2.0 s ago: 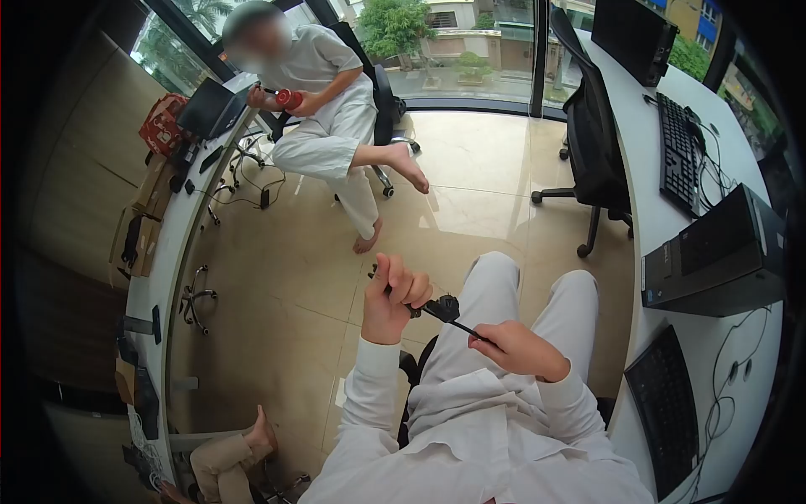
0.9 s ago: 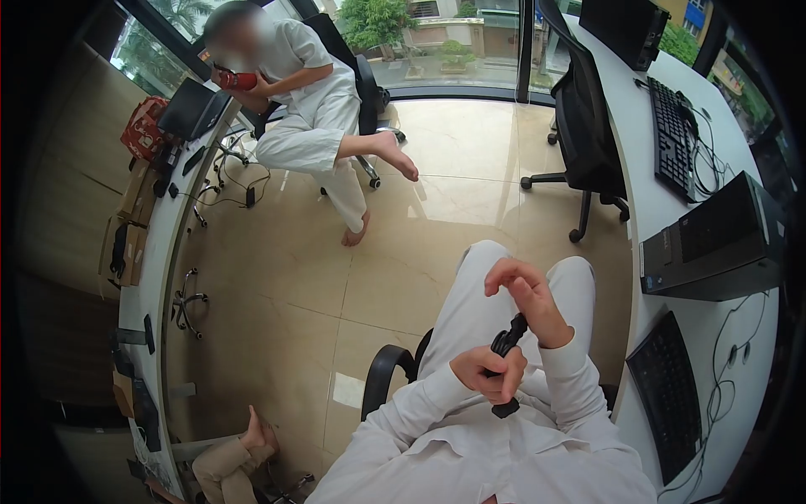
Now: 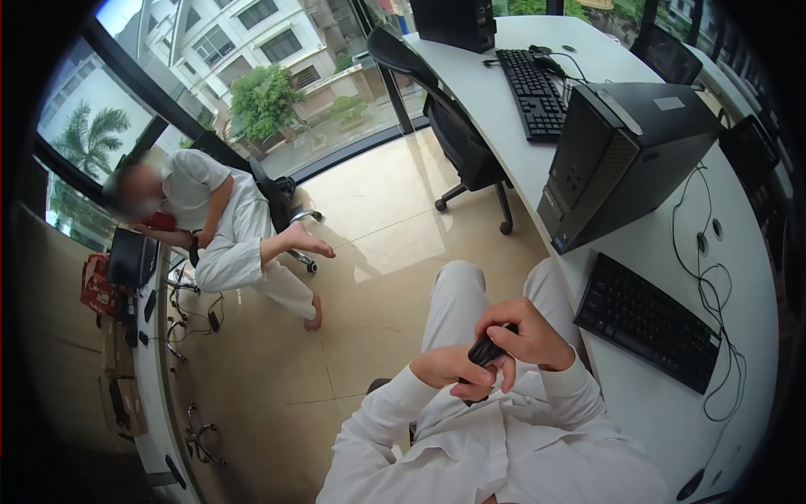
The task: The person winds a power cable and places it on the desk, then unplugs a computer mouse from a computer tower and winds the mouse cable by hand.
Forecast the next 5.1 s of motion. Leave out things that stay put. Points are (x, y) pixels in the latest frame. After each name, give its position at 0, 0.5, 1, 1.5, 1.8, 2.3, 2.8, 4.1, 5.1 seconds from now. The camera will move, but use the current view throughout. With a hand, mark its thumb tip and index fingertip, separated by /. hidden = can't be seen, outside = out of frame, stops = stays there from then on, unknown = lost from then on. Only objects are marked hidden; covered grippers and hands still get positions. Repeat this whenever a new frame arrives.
black power cable: (484, 353) (469, 390) (448, 416) (438, 416) (434, 418) (434, 416) (424, 403) (426, 358) (425, 360)
left hand: (488, 381)/(502, 389) (485, 415)/(509, 403) (426, 402)/(494, 408) (411, 403)/(462, 423) (408, 402)/(464, 418) (410, 408)/(457, 415) (409, 392)/(431, 410) (423, 368)/(425, 356) (413, 357)/(420, 368)
right hand: (491, 333)/(485, 337) (481, 368)/(463, 374) (460, 392)/(444, 397) (446, 392)/(434, 401) (445, 390)/(434, 400) (443, 391)/(433, 400) (429, 408)/(418, 392) (437, 349)/(433, 346) (428, 344)/(424, 344)

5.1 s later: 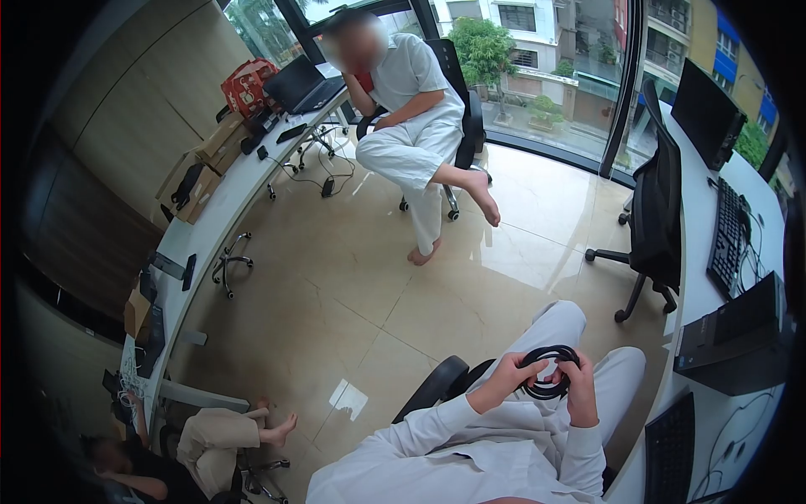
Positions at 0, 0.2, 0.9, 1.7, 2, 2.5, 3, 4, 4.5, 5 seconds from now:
black power cable: (549, 372) (548, 371) (563, 365) (565, 374) (566, 376) (564, 375) (558, 377) (554, 369) stops
left hand: (546, 362)/(539, 375) (544, 362)/(538, 373) (551, 369)/(556, 349) (544, 382)/(550, 372) (545, 385)/(552, 372) (544, 384)/(544, 377) (540, 384)/(538, 379) (537, 370)/(535, 369) (536, 366)/(534, 363) (541, 363)/(541, 359)
right hand: (561, 361)/(558, 358) (560, 360)/(557, 360) (581, 356)/(577, 354) (578, 363)/(576, 362) (576, 365)/(574, 364) (574, 364)/(571, 365) (568, 366)/(566, 364) (564, 368)/(566, 349) (564, 378)/(565, 355) (567, 373)/(569, 358)

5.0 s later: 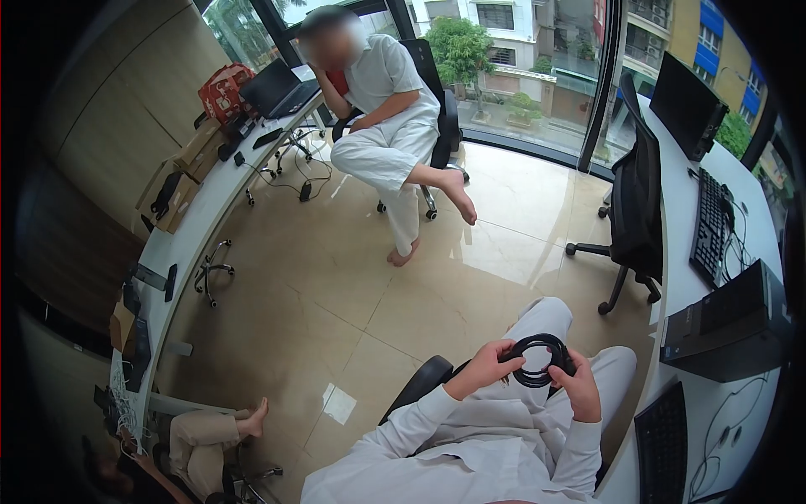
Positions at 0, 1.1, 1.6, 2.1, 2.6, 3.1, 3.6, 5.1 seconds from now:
black power cable: (538, 360) (655, 440) hidden hidden hidden hidden hidden hidden
left hand: (523, 361)/(523, 356) (594, 373)/(601, 383) (606, 417)/(604, 422) (604, 412)/(602, 415) (602, 414)/(602, 416) (602, 415)/(601, 418) (602, 416)/(602, 416) (647, 423)/(646, 435)
right hand: (550, 369)/(551, 354) (668, 472)/(674, 456) unknown

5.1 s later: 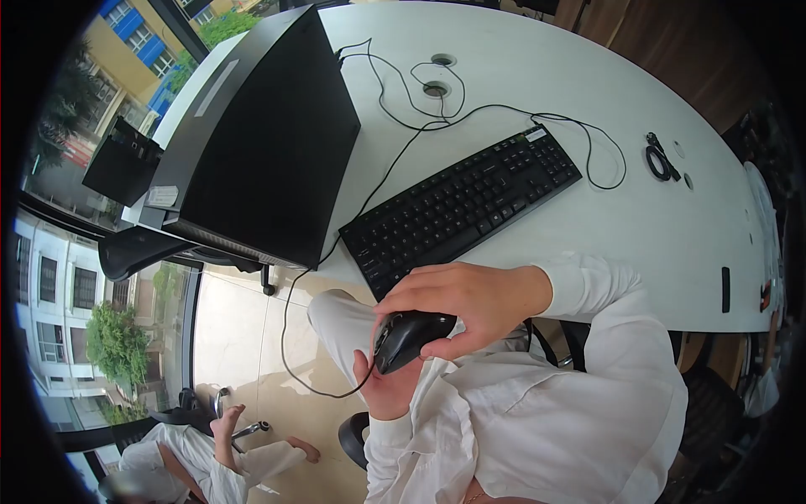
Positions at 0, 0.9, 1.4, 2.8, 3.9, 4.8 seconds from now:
black wired computer mouse: (411, 339) (290, 481) hidden (311, 497) outside outside
left hand: (351, 353)/(387, 305) outside/(239, 464) outside outside/(275, 486) (304, 499)/(302, 496) (353, 503)/(355, 499)
right hand: (429, 344)/(388, 312) (464, 117)/(456, 112) (443, 88)/(447, 72) (389, 39)/(385, 46) (292, 470)/(271, 463) outside/(245, 490)

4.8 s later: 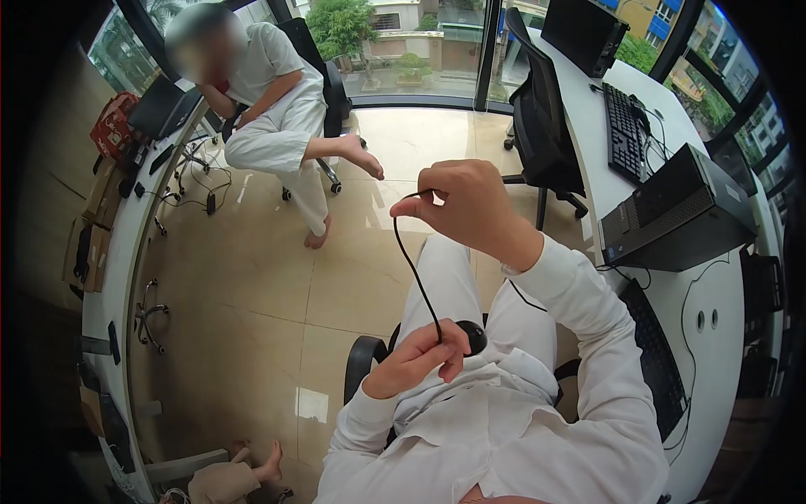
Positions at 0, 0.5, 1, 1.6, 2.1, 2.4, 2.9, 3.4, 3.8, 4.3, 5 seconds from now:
black wired computer mouse: (469, 338) (471, 366) (416, 345) (359, 314) (363, 316) (441, 372) (353, 349) (404, 369) (361, 348) (381, 361) (412, 380)
left hand: (451, 348)/(464, 351) (448, 343)/(458, 337) (362, 305)/(379, 314) (281, 294)/(292, 273) (388, 308)/(413, 320) (374, 323)/(405, 349) (326, 294)/(332, 269) (402, 334)/(427, 356) (301, 332)/(333, 283) (319, 304)/(309, 273) (373, 332)/(392, 354)
right hand: (394, 215)/(436, 203) (375, 248)/(406, 242) (387, 290)/(397, 294) (389, 333)/(395, 328) (406, 308)/(403, 308) (400, 294)/(401, 290) (385, 349)/(382, 337) (408, 335)/(411, 303) (390, 330)/(382, 326) (381, 354)/(366, 349) (389, 307)/(404, 308)

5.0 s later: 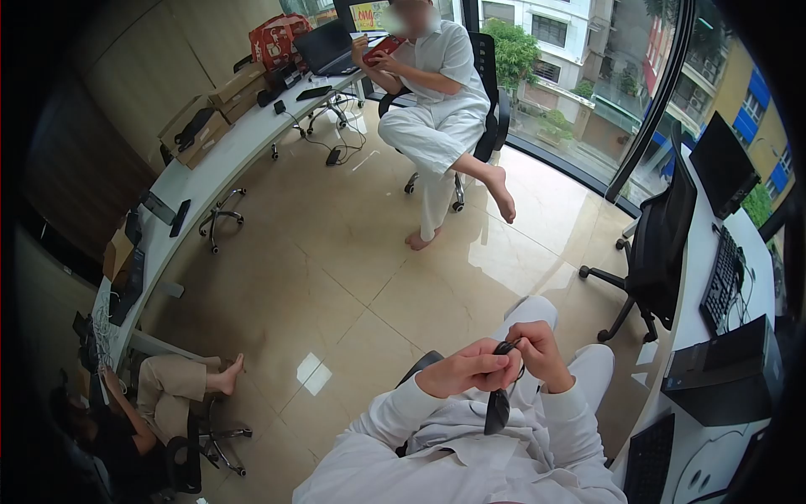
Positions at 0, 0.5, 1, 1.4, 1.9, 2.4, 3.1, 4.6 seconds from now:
black wired computer mouse: (496, 412) (439, 324) (402, 310) (418, 311) (461, 322) (490, 333) hidden (495, 365)
left hand: (505, 358)/(501, 384) (377, 280)/(390, 296) (334, 264)/(350, 260) (355, 257)/(377, 255) (422, 235)/(441, 233) (456, 242)/(483, 246) (535, 307)/(535, 317) (484, 290)/(501, 301)
right hand: (507, 342)/(512, 349) (504, 351)/(509, 356) (529, 345)/(530, 347) (561, 325)/(565, 325) (548, 320)/(548, 319) (501, 301)/(488, 281) (562, 326)/(560, 322) (507, 341)/(511, 350)

